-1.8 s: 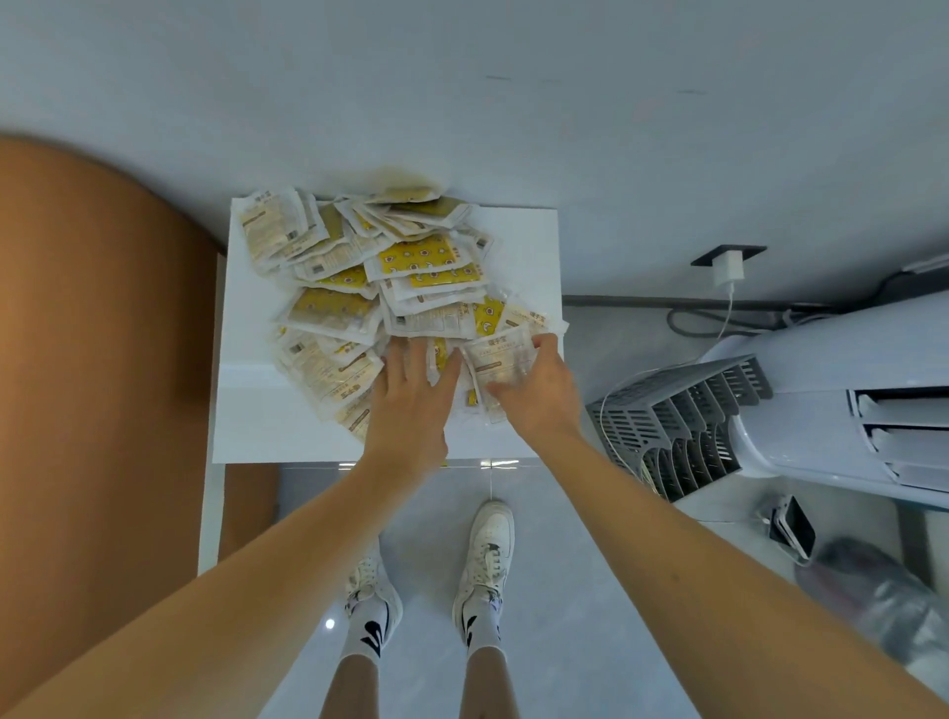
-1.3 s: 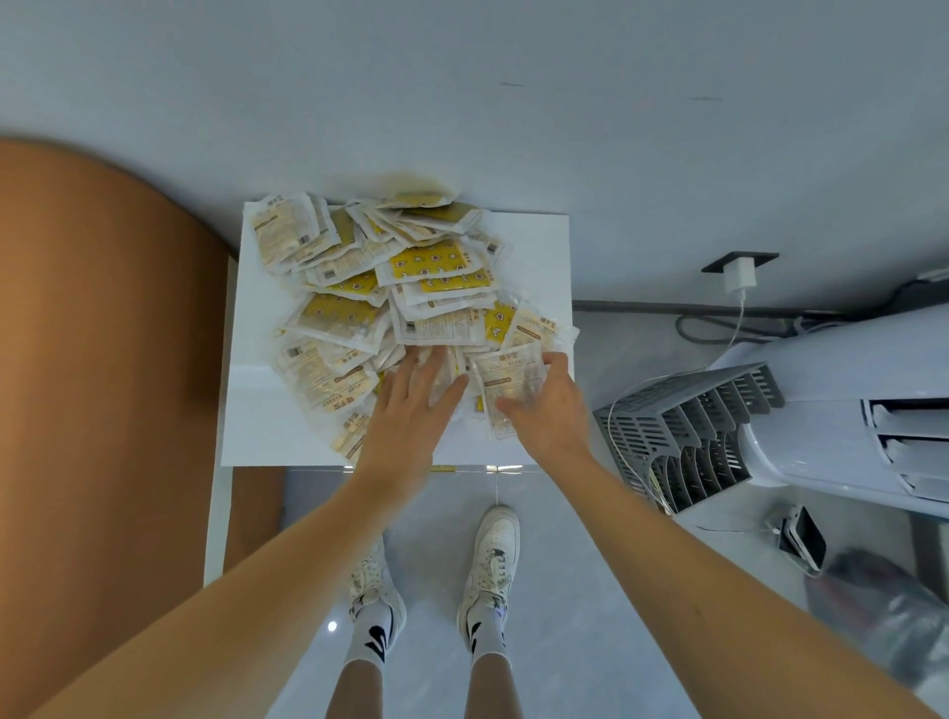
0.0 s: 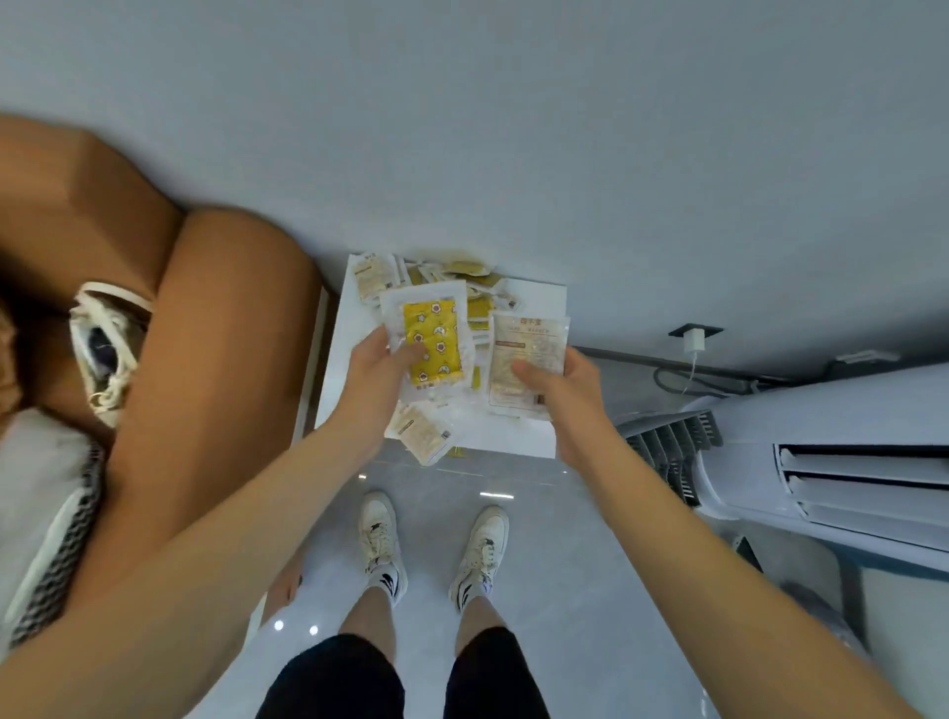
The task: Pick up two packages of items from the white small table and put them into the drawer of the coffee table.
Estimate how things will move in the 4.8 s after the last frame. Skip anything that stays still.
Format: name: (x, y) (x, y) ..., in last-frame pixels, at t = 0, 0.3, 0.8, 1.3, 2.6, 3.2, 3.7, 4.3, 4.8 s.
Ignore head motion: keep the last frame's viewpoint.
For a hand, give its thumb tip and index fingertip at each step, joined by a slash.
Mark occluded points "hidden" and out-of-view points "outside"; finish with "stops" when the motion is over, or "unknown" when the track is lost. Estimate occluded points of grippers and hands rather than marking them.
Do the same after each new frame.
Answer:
yellow and white packet: (430, 340) (194, 397) hidden hidden outside outside outside outside outside
white packet with beige print: (526, 360) (382, 356) hidden hidden outside outside outside outside outside
left hand: (424, 352)/(430, 327) (186, 411)/(188, 369) unknown
right hand: (513, 370)/(520, 346) (363, 382)/(365, 339) unknown

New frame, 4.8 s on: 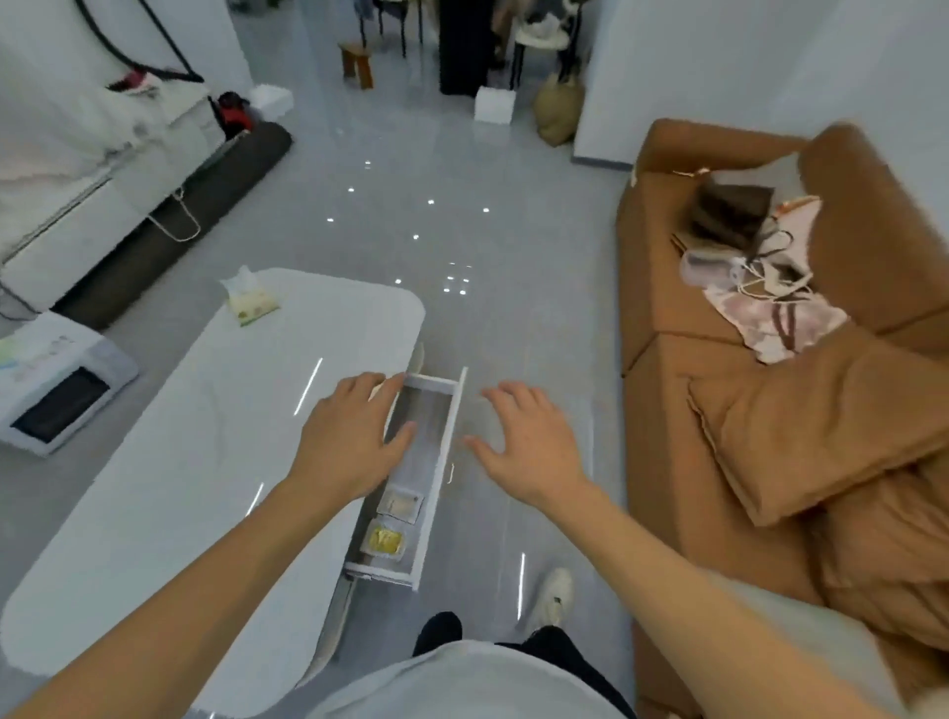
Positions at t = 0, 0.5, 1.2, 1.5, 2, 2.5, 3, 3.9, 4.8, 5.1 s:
left hand: (415, 417)/(402, 371) outside/(892, 675) outside outside outside outside outside outside unknown
right hand: (469, 436)/(486, 396) outside unknown

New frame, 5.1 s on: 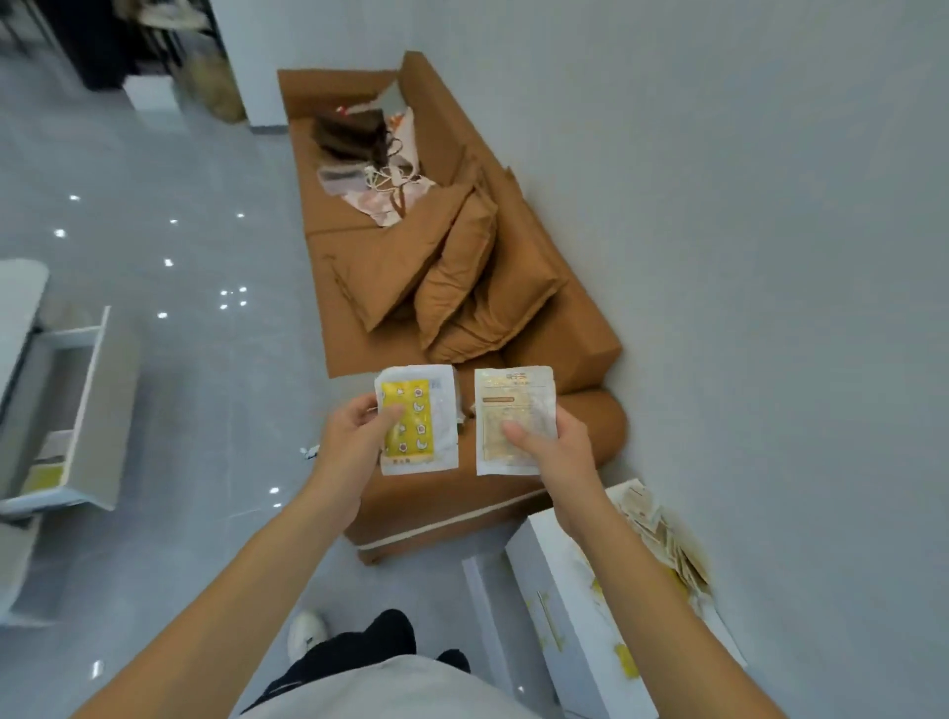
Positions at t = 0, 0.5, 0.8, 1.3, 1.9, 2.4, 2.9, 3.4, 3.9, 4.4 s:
yellow and white packet: (417, 420) outside outside outside (20, 433) (43, 454) stops
white packet with beige print: (515, 420) (108, 336) outside outside (39, 397) (51, 431) stops
left hand: (400, 403)/(406, 391) outside outside outside (12, 436)/(5, 429) (36, 455)/(28, 455) outside outside outside (336, 396)/(371, 364)
right hand: (503, 422)/(512, 401) (91, 345)/(97, 333) outside outside (34, 394)/(28, 394) (53, 423)/(48, 422) outside outside outside/(44, 205) (343, 448)/(396, 438)

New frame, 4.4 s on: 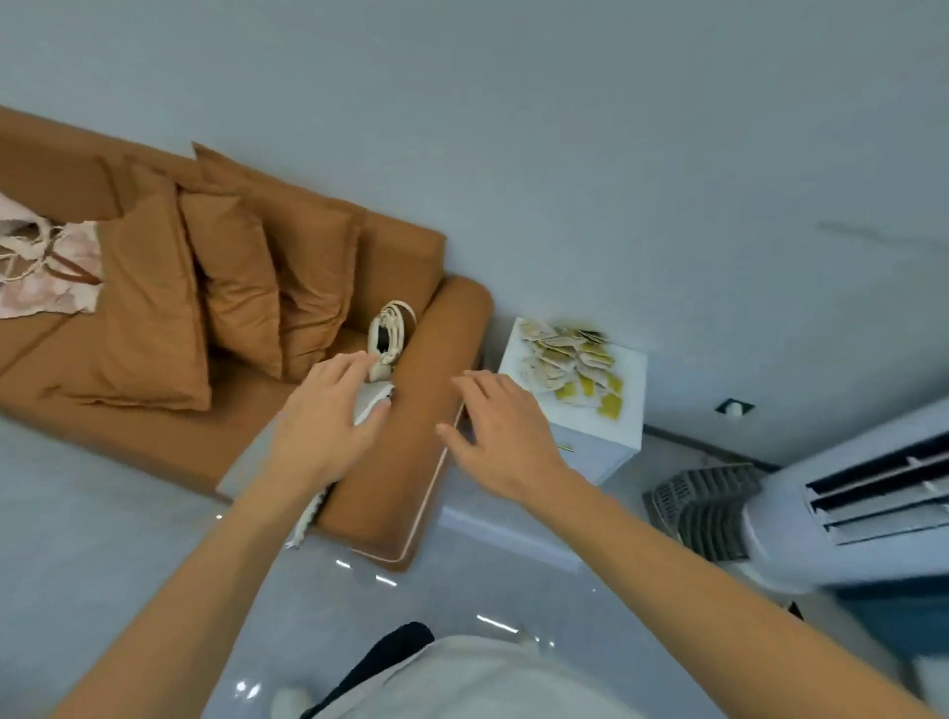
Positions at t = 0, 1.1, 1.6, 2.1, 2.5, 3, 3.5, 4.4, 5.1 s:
yellow and white packet: (531, 331) (531, 331) (533, 328) (548, 340) (548, 329) (509, 275) (264, 445) outside outside
white packet with beige print: hidden (593, 309) (579, 327) (577, 333) (587, 314) (564, 253) (321, 351) outside outside
left hand: (387, 399)/(376, 356) (553, 316)/(544, 307) (550, 335)/(536, 325) (550, 346)/(551, 333) (544, 321)/(543, 324) (515, 272)/(511, 262) (287, 446)/(260, 434) outside outside
right hand: (443, 421)/(457, 382) (597, 322)/(600, 312) (581, 338)/(585, 329) (583, 345)/(583, 337) (594, 321)/(593, 323) (566, 265)/(563, 249) (332, 371)/(312, 348) outside outside

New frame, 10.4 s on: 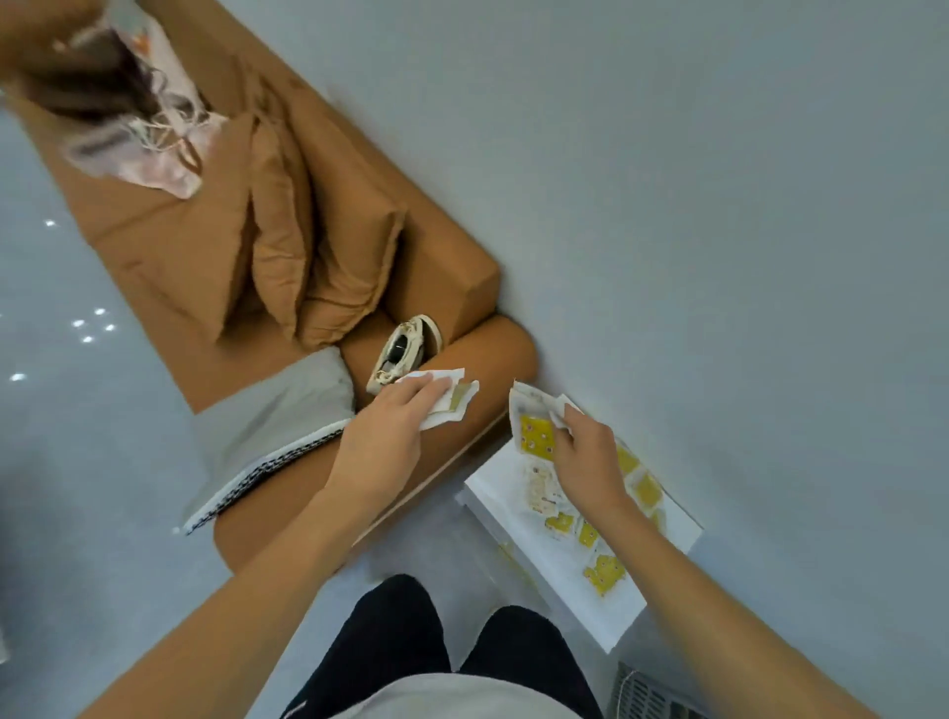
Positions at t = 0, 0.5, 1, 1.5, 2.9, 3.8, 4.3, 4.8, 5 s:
small bunch of white and yellow packets: (448, 396) outside outside outside hidden hidden hidden hidden hidden
yellow and white packets: (537, 422) (74, 467) outside outside hidden hidden hidden hidden hidden
left hand: (412, 422)/(445, 380) outside outside outside outside outside/(91, 652) (375, 664)/(409, 588) (576, 463)/(593, 437) (600, 457)/(616, 434)
right hand: (561, 425)/(547, 429) (94, 448)/(74, 460) outside outside outside outside outside/(526, 688) (629, 533)/(658, 520) (628, 501)/(656, 488)

